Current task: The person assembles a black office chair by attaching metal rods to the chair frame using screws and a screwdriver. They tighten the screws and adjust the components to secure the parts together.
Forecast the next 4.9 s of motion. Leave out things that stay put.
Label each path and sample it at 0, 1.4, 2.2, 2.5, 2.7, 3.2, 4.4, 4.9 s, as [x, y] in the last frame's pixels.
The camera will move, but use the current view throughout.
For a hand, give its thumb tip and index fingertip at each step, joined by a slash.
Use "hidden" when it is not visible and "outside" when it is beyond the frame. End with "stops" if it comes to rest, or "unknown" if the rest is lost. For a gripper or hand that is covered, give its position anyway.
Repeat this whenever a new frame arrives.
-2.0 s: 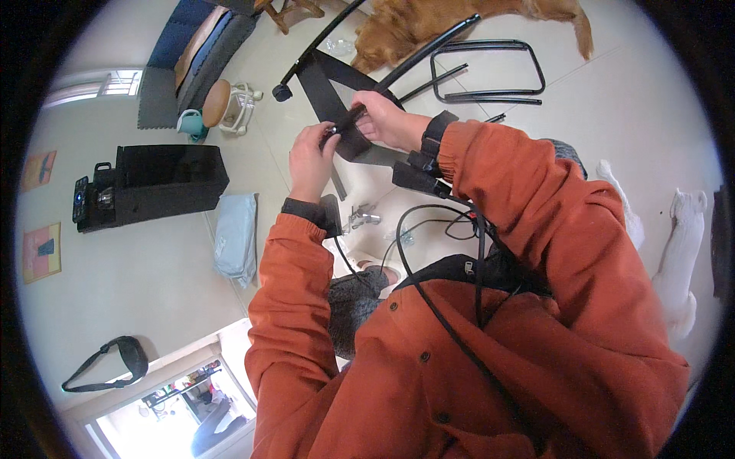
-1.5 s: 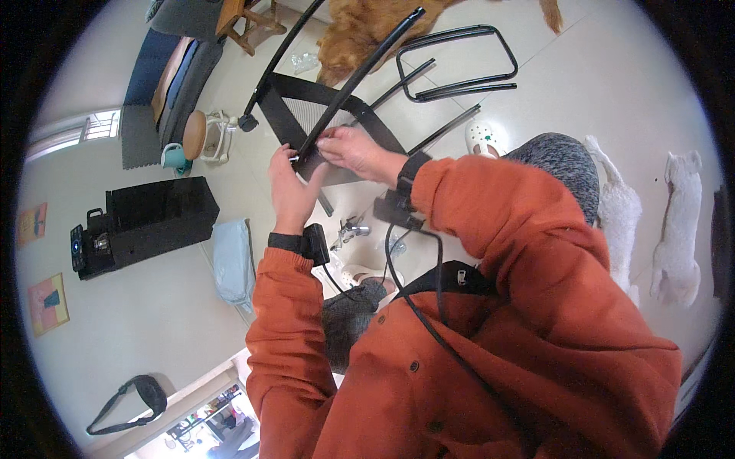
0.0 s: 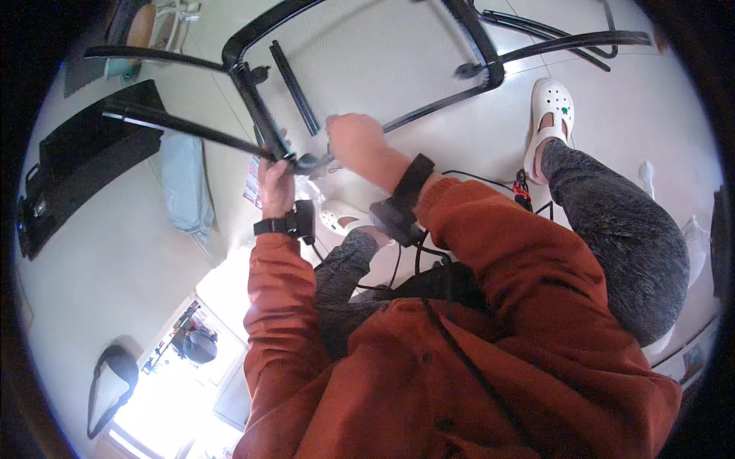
black mesh chair frame: [362, 63] [438, 77] [432, 77] [431, 75] [434, 76] [431, 72] [432, 68] [428, 65]
black metal rod with caster: [195, 129] [277, 148] [317, 202] [319, 201] [320, 201] [325, 197] [380, 167] [392, 148]
left hand: [282, 160]/[278, 134] [338, 141]/[333, 135] [359, 168]/[355, 158] [360, 166]/[355, 156] [361, 165]/[356, 155] [364, 162]/[359, 153] [384, 172]/[380, 154] [376, 145]/[386, 142]
right hand: [338, 139]/[338, 137] [389, 110]/[389, 115] [384, 133]/[391, 137] [389, 133]/[391, 138] [384, 134]/[386, 140] [374, 146]/[381, 145] [392, 145]/[399, 137] [390, 136]/[395, 134]

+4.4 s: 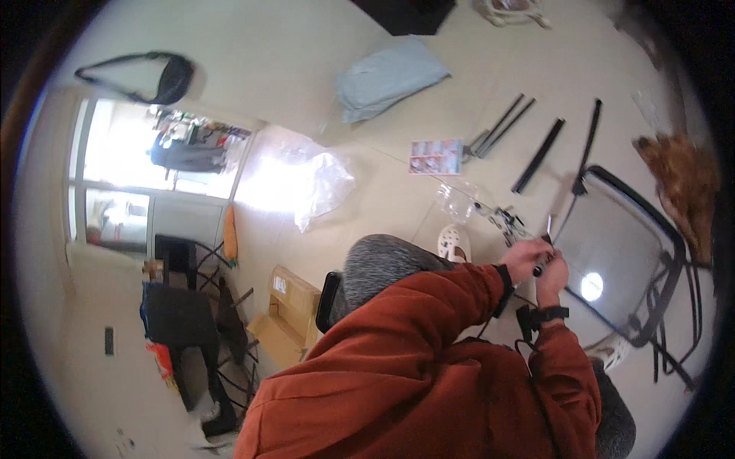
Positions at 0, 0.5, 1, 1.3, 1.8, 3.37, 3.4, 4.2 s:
black mesh chair frame: [614, 255] [617, 252] [623, 246] [626, 246] [634, 245] [639, 281] [639, 281] [646, 277]
black metal rod with caster: [542, 259] [559, 260] [616, 256] [641, 277] [659, 325] [664, 348] [664, 348] [666, 337]
left hand: [540, 264]/[552, 254] [556, 248]/[561, 254] [550, 253]/[560, 238] [571, 257]/[575, 250] [584, 271]/[592, 259] [592, 306]/[628, 284] [592, 306]/[628, 283] [593, 301]/[631, 276]
right hand: [545, 254]/[550, 254] [550, 249]/[550, 250] [578, 242]/[580, 246] [593, 253]/[594, 252] [618, 283]/[610, 269] [639, 302]/[629, 298] [639, 302]/[630, 299] [632, 310]/[623, 304]

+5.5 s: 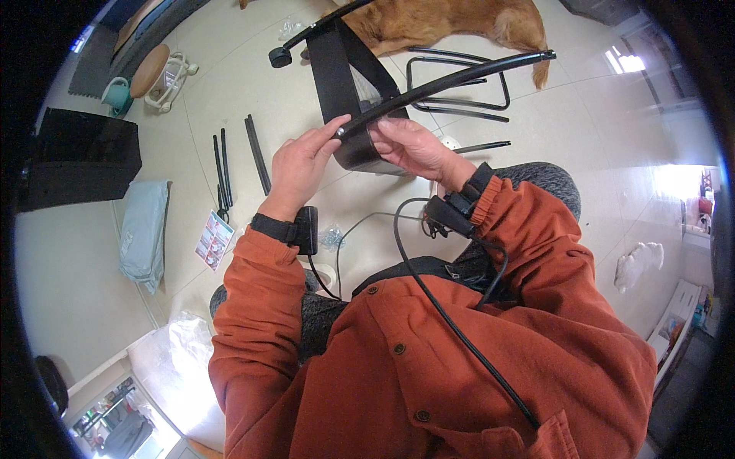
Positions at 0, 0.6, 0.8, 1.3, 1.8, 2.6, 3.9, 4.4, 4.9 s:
black mesh chair frame: [358, 101] [359, 99] [359, 98] [361, 101] [361, 102] [346, 92] [337, 117] [326, 131] [326, 129]
black metal rod with caster: [427, 90] [434, 96] [433, 96] [433, 97] [429, 97] [419, 112] [400, 112] [391, 112] [391, 113]
small silver screw: [340, 132] [342, 130] [343, 130] [346, 129] [343, 130] [360, 132] [320, 144] [308, 156] [310, 157]
silver hex key screwdriver: hidden hidden hidden hidden hidden [308, 178] [205, 150] [302, 159] [304, 157]
left hand: [337, 146]/[347, 120] [338, 143]/[351, 118] [337, 141]/[351, 116] [341, 141]/[351, 114] [339, 142]/[348, 116] [306, 186]/[303, 191] [205, 154]/[207, 150] [298, 163]/[292, 163] [304, 156]/[294, 158]
right hand: [382, 120]/[364, 129] [385, 117]/[374, 127] [379, 111]/[371, 126] [373, 105]/[368, 125] [369, 108]/[368, 122] [384, 110]/[383, 126] [344, 124]/[349, 140] [330, 132]/[336, 150] [330, 132]/[343, 151]

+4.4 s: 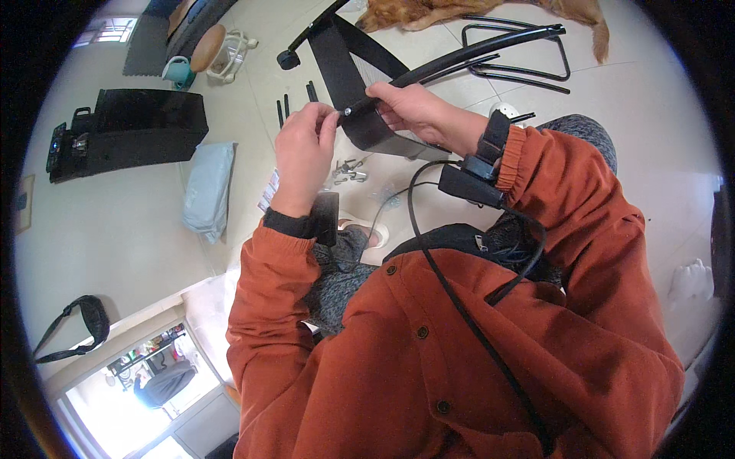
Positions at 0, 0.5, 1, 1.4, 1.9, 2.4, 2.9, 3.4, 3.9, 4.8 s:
black metal rod with caster: [423, 71] [423, 72] [423, 71] [422, 69] [422, 72] [420, 66] [420, 67] [417, 63] [405, 50] [407, 58]
left hand: [335, 117]/[330, 117] [341, 111]/[333, 114] [344, 119]/[340, 110] [335, 138]/[336, 117] [337, 139]/[344, 117] [343, 138]/[345, 113] [341, 144]/[350, 116] [340, 135]/[349, 112] [340, 132]/[346, 116] [340, 139]/[347, 118]
right hand: [366, 90]/[373, 107] [366, 90]/[379, 107] [367, 90]/[377, 107] [371, 88]/[384, 104] [372, 91]/[385, 106] [372, 85]/[386, 95] [373, 89]/[383, 100] [370, 85]/[368, 98] [384, 96]/[383, 106] [373, 73]/[380, 97]

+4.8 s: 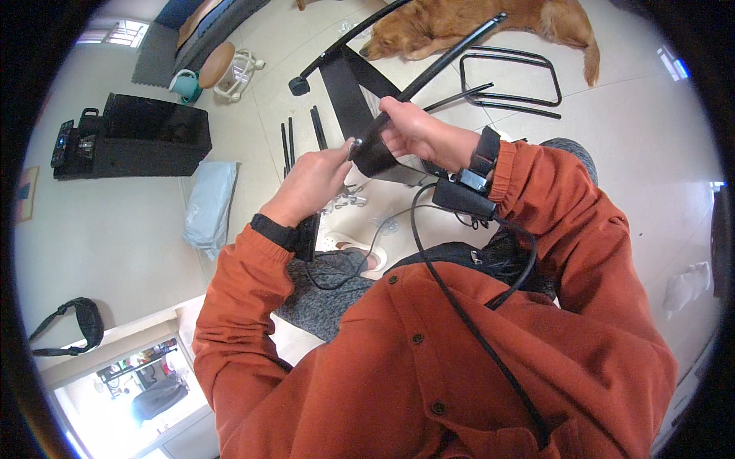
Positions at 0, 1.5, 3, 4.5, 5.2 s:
silver hex key screwdriver: [350, 147] [346, 142] [369, 143] [345, 130] [346, 128]
left hand: [348, 164]/[354, 144] [343, 131]/[337, 145] [368, 132]/[369, 151] [349, 120]/[345, 129] [343, 139]/[348, 127]
right hand: [379, 102]/[385, 125] [379, 110]/[371, 135] [378, 104]/[378, 124] [379, 103]/[373, 127] [375, 99]/[377, 121]

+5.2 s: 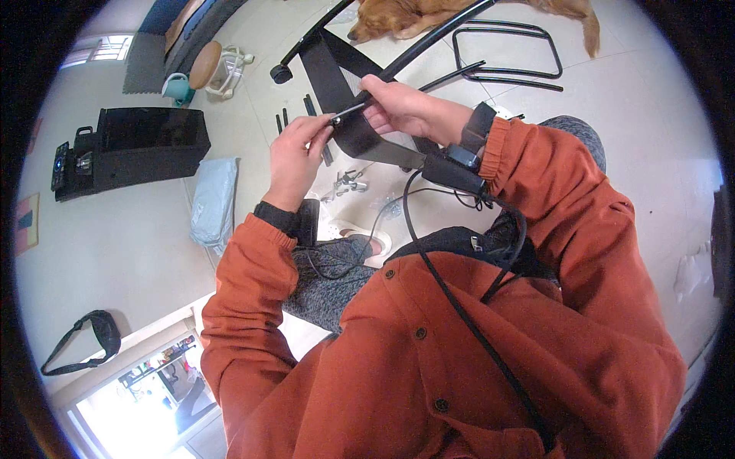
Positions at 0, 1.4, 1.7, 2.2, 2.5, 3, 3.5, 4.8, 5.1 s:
black metal rod with caster: [393, 69] [379, 73] [378, 72] stops
silver hex key screwdriver: [330, 119] [341, 109] [342, 104] stops
right hand: [358, 85]/[361, 108] [354, 115]/[349, 122] [353, 111]/[347, 115] [365, 100]/[362, 110] [373, 88]/[362, 96] [373, 101]/[362, 109] [362, 100]/[354, 111] stops

